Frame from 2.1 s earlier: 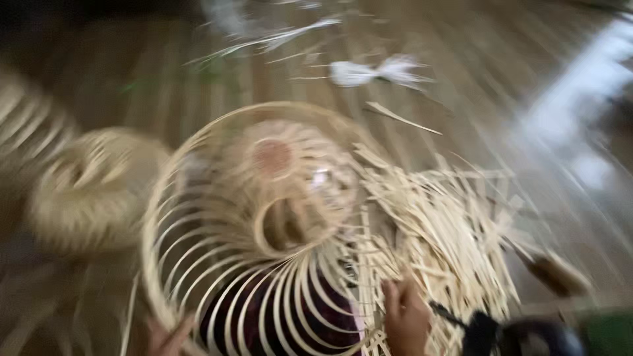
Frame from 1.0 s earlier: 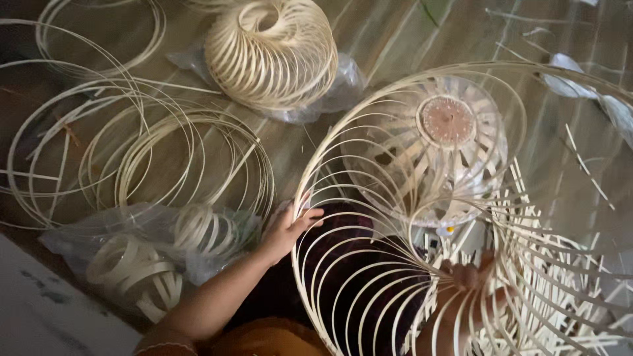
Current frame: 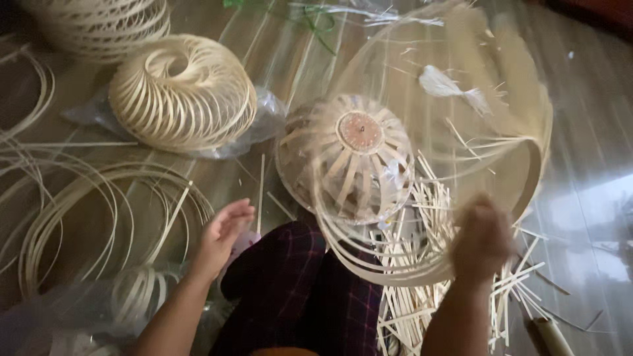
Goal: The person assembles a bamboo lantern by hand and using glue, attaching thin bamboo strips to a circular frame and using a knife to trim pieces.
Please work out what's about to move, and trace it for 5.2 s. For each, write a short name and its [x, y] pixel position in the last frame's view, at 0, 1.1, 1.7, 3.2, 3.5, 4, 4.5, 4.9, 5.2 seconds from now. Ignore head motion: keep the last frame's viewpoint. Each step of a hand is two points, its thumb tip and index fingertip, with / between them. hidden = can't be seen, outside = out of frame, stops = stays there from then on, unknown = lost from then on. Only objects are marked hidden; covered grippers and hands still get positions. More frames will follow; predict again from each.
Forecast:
spiral bamboo lantern frame with wide open rim: [435, 153] [365, 218] [364, 218] [360, 168] [364, 170] [370, 174] [376, 176] [370, 176] [372, 184]
left hand: [244, 219]/[249, 202] [285, 145]/[287, 135] [274, 159]/[277, 149] [324, 244]/[329, 235] [338, 254]/[343, 244] [349, 262]/[353, 254] [350, 263]/[355, 257] [355, 274]/[362, 266] [363, 286]/[370, 283]
right hand: [480, 214]/[471, 211] [408, 284]/[398, 274] [404, 278]/[398, 257] [375, 257]/[377, 252] [381, 260]/[386, 256] [378, 269]/[387, 258] [397, 271]/[401, 266] [441, 296]/[451, 287] [426, 288]/[443, 271]

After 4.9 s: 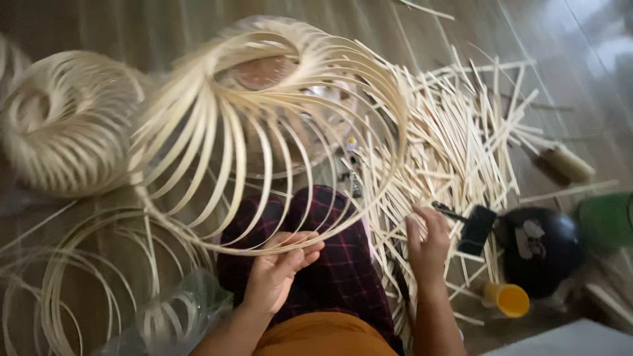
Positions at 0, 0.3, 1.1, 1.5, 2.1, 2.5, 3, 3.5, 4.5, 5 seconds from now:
spiral bamboo lantern frame with wide open rim: [269, 138] [281, 143] [280, 132] [276, 147] [270, 151] [275, 124] [288, 135] [289, 140] [275, 142] [279, 139]
small glue bottle with yellow nozzle: [351, 143] [351, 143] [351, 143] [349, 159] [363, 186] [375, 209] [395, 215] [390, 209] [396, 247] [397, 213]
left hand: [298, 250]/[304, 237] [315, 253]/[324, 243] [315, 243]/[317, 238] [305, 244]/[307, 244] [301, 250]/[305, 252] [315, 232]/[316, 228] [345, 234]/[345, 231] [333, 217]/[349, 222] [337, 213]/[355, 219] [329, 211]/[354, 217]
right hand: [404, 218]/[411, 205] [379, 225]/[396, 194] [389, 205]/[395, 185] [343, 170]/[352, 160] [337, 173]/[343, 159] [370, 205]/[365, 204] [384, 213]/[394, 198] [379, 200]/[399, 181] [383, 258]/[398, 238] [390, 220]/[397, 208]

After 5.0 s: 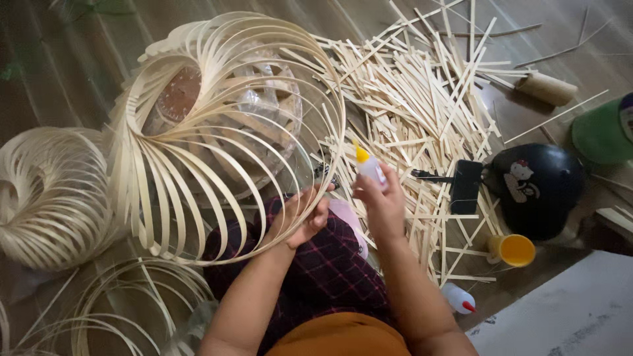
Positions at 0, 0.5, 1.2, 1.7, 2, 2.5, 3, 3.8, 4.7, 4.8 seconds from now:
small glue bottle with yellow nozzle: [371, 171] [352, 162] [384, 207] [380, 202] [378, 201] [380, 213] [366, 222] [389, 190] [372, 208] [372, 208]
left hand: [300, 191]/[330, 188] [301, 192]/[332, 170] [315, 184]/[332, 166] [316, 183]/[333, 166] [315, 183]/[332, 166] [314, 183]/[331, 164] [314, 184]/[333, 166] [303, 191]/[327, 170] [312, 196]/[332, 176] [315, 194]/[334, 174]
right hand: [364, 180]/[371, 166] [340, 163]/[355, 155] [372, 214]/[385, 196] [365, 207]/[380, 191] [363, 205]/[378, 191] [367, 218]/[381, 203] [353, 227]/[368, 209] [380, 196]/[386, 185] [383, 195]/[391, 183] [373, 182]/[380, 167]

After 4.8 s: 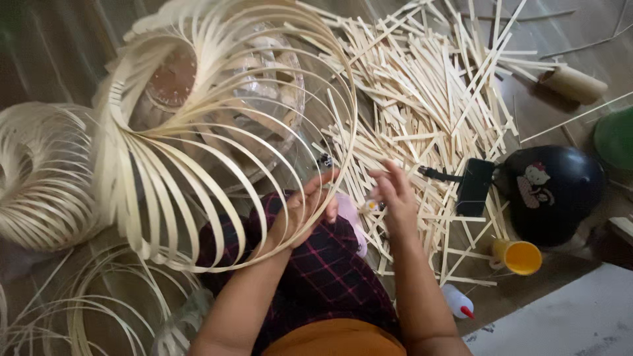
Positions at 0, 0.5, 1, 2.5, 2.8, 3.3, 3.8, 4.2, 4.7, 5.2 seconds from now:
spiral bamboo lantern frame with wide open rim: [226, 129] [227, 134] [233, 136] [232, 129] [233, 129] [208, 146] [207, 140] [177, 155] [158, 168] [156, 163]
left hand: [315, 197]/[337, 175] [322, 191]/[339, 171] [318, 175]/[338, 177] [241, 256]/[254, 242] [231, 260]/[244, 238] [287, 240]/[286, 223] [267, 237]/[268, 226] [253, 238]/[247, 219] [241, 243]/[225, 218] [243, 239]/[231, 220]
right hand: [378, 183]/[387, 166] [347, 165]/[349, 142] [349, 163]/[347, 145] [351, 146]/[349, 131] [344, 162]/[349, 141] [294, 204]/[302, 171] [292, 224]/[290, 201] [271, 228]/[257, 223] [262, 234]/[244, 232] [257, 238]/[242, 230]

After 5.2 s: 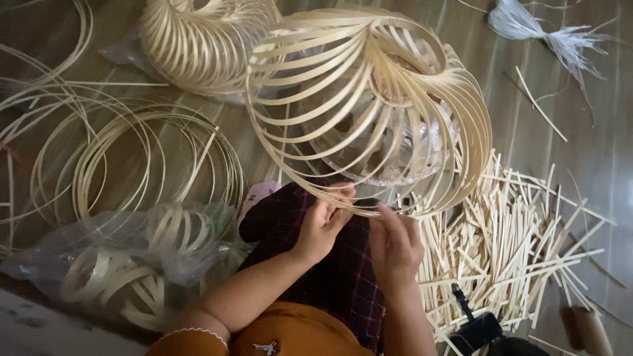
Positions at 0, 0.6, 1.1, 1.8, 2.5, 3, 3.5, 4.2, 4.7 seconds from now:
spiral bamboo lantern frame with wide open rim: [368, 114] [374, 112] [383, 117] [382, 117] [419, 135] [424, 142] [445, 156] [450, 167] [407, 124]
left hand: [349, 209]/[350, 189] [341, 208]/[344, 193] [334, 209]/[339, 203] [343, 219]/[351, 201] [301, 174]/[317, 165] [350, 190]/[362, 183] [375, 192]/[376, 184] [380, 189]/[382, 188] [361, 198]/[371, 199]
right hand: [376, 219]/[384, 205] [421, 227]/[441, 210] [447, 203]/[442, 191] [464, 208]/[451, 196] [510, 236]/[489, 225] [491, 246]/[477, 237] [499, 273]/[474, 260] [522, 281]/[503, 264] [528, 208]/[498, 190]

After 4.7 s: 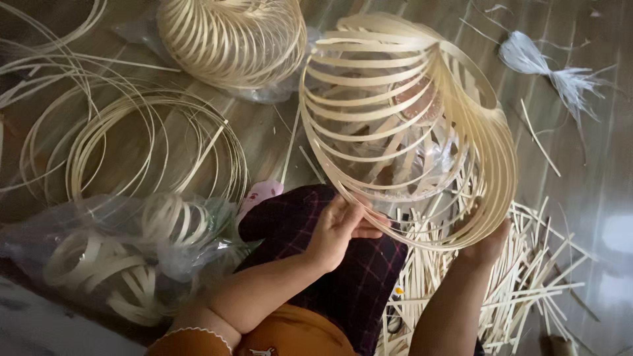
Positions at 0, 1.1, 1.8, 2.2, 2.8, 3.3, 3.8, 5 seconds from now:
spiral bamboo lantern frame with wide open rim: [408, 132] [406, 140] [410, 146] [410, 144] [408, 136] [406, 134] [412, 137] [402, 133]
small glue bottle with yellow nozzle: [397, 292] [397, 292] [397, 292] [397, 292] [397, 292] [397, 292] [395, 282] [469, 290]
left hand: [360, 205]/[369, 206] [367, 237]/[375, 232] [382, 238]/[391, 235] [384, 238]/[391, 234] [386, 238]/[386, 231] [384, 233]/[384, 227] [392, 238]/[390, 232] [401, 241]/[401, 236]
right hand: [513, 222]/[487, 203] [436, 235]/[449, 219] [421, 232]/[440, 221] [428, 234]/[442, 221] [429, 237]/[443, 218] [385, 285]/[406, 276] [389, 276]/[397, 275] [459, 283]/[474, 277]

